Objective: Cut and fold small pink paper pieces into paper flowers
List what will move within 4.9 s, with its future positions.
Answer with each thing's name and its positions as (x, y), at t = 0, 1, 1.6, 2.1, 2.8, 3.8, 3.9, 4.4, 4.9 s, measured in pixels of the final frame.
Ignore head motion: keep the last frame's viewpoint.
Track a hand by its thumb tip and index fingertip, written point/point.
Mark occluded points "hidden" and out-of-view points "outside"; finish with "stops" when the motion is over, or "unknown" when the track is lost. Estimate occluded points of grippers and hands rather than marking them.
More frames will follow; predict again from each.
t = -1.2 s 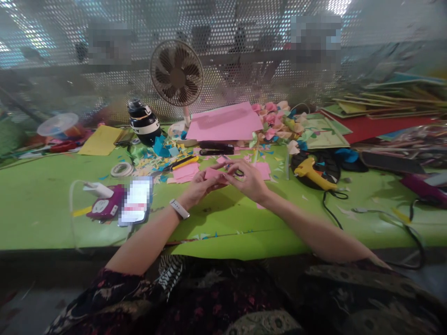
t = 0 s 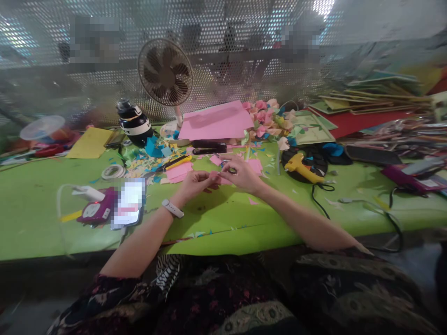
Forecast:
small pink paper strip: (217, 178) (215, 172) (214, 171) (215, 171) (216, 173) (220, 159) (218, 159) (214, 169) (213, 170)
left hand: (219, 176)/(218, 181) (217, 176)/(217, 178) (217, 176)/(216, 181) (216, 179)/(213, 183) (217, 181)/(215, 184) (203, 163)/(205, 165) (206, 163)/(209, 166) (210, 167)/(208, 174) (216, 174)/(216, 174)
right hand: (218, 173)/(223, 175) (214, 179)/(219, 179) (217, 178)/(225, 180) (219, 177)/(227, 179) (217, 182)/(220, 182) (221, 165)/(227, 169) (217, 170)/(221, 170) (223, 176)/(214, 168) (217, 174)/(216, 176)

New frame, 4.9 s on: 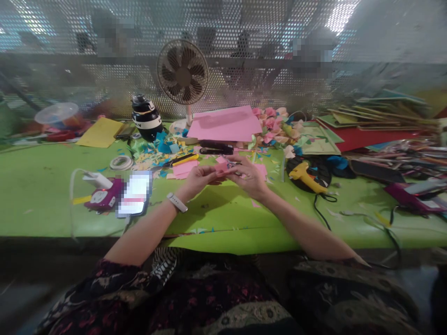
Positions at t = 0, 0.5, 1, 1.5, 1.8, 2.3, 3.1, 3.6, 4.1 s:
small pink paper strip: (221, 169) (224, 173) (224, 174) (224, 176) (224, 175) (222, 174) (219, 170) (217, 164) (210, 163)
left hand: (224, 173)/(223, 174) (226, 175)/(227, 177) (226, 175)/(228, 177) (229, 179)/(228, 182) (230, 181)/(226, 185) (225, 181)/(219, 184) (224, 172)/(217, 177) (219, 167)/(215, 171) (216, 164)/(212, 169)
right hand: (225, 174)/(223, 175) (224, 172)/(226, 173) (225, 172)/(228, 171) (225, 171)/(229, 173) (225, 171)/(229, 174) (221, 175)/(228, 183) (229, 170)/(231, 174) (235, 171)/(241, 170) (236, 174)/(241, 173)

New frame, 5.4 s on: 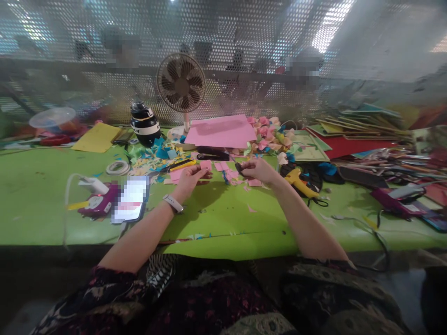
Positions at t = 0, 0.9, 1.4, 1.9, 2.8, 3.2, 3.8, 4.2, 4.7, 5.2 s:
black-handled scissors: (238, 167) (225, 180) (225, 179) (226, 180) (227, 180) (227, 181) (227, 181) (227, 180) (228, 179) (238, 166)
right hand: (240, 174)/(241, 173) (216, 187)/(225, 183) (216, 186)/(229, 183) (217, 186)/(230, 186) (219, 186)/(230, 186) (219, 187)/(231, 188) (219, 186)/(231, 188) (219, 185)/(231, 188) (220, 182)/(232, 185) (231, 169)/(240, 172)

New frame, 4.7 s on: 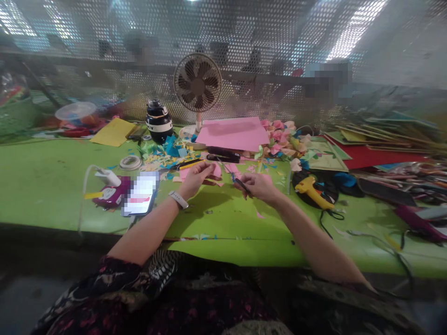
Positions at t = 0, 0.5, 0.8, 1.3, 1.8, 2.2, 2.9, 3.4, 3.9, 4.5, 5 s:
small pink paper strip: (216, 170) (217, 170) (217, 171) (221, 172) (224, 176) (226, 183) (221, 179) (221, 179) (221, 180) (220, 180) (231, 181)
black-handled scissors: (238, 181) (249, 169) (246, 170) (233, 184) (227, 193) stops
left hand: (218, 166)/(214, 169) (215, 167)/(216, 168) (220, 175)/(219, 170) (222, 172)/(214, 168) (226, 176)/(219, 173) (227, 178)/(222, 175) (224, 180)/(220, 172) (224, 180)/(220, 173) (225, 181)/(220, 173) (224, 180)/(220, 171) (231, 178)/(231, 180)
right hand: (230, 184)/(241, 188) (242, 172)/(250, 175) (244, 174)/(248, 175) (229, 188)/(233, 190) (228, 183)/(225, 183) (229, 185)/(232, 188) (272, 186)/(269, 189) (267, 186)/(261, 182) (269, 187)/(261, 181) (269, 180)/(269, 182) (238, 178)/(232, 179)

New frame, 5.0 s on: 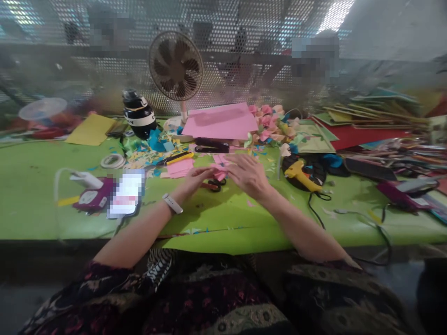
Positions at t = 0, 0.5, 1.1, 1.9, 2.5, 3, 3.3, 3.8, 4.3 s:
right hand: (225, 169)/(221, 171) (219, 170)/(224, 174) (218, 171)/(224, 173) (217, 171)/(225, 172) (216, 174)/(226, 167) (216, 173)/(226, 175) (217, 172)/(226, 174) (216, 173)/(226, 176) (215, 176)/(224, 179)

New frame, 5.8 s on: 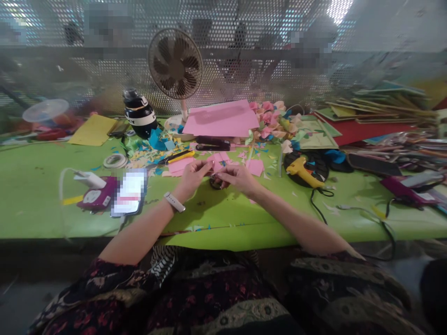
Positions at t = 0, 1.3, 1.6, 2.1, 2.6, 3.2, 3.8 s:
left hand: (217, 163)/(213, 168) (217, 169)/(216, 166) (219, 168)/(217, 163) (221, 172)/(217, 164) stops
right hand: (214, 174)/(217, 180) (220, 173)/(219, 174) (220, 168)/(223, 170) stops

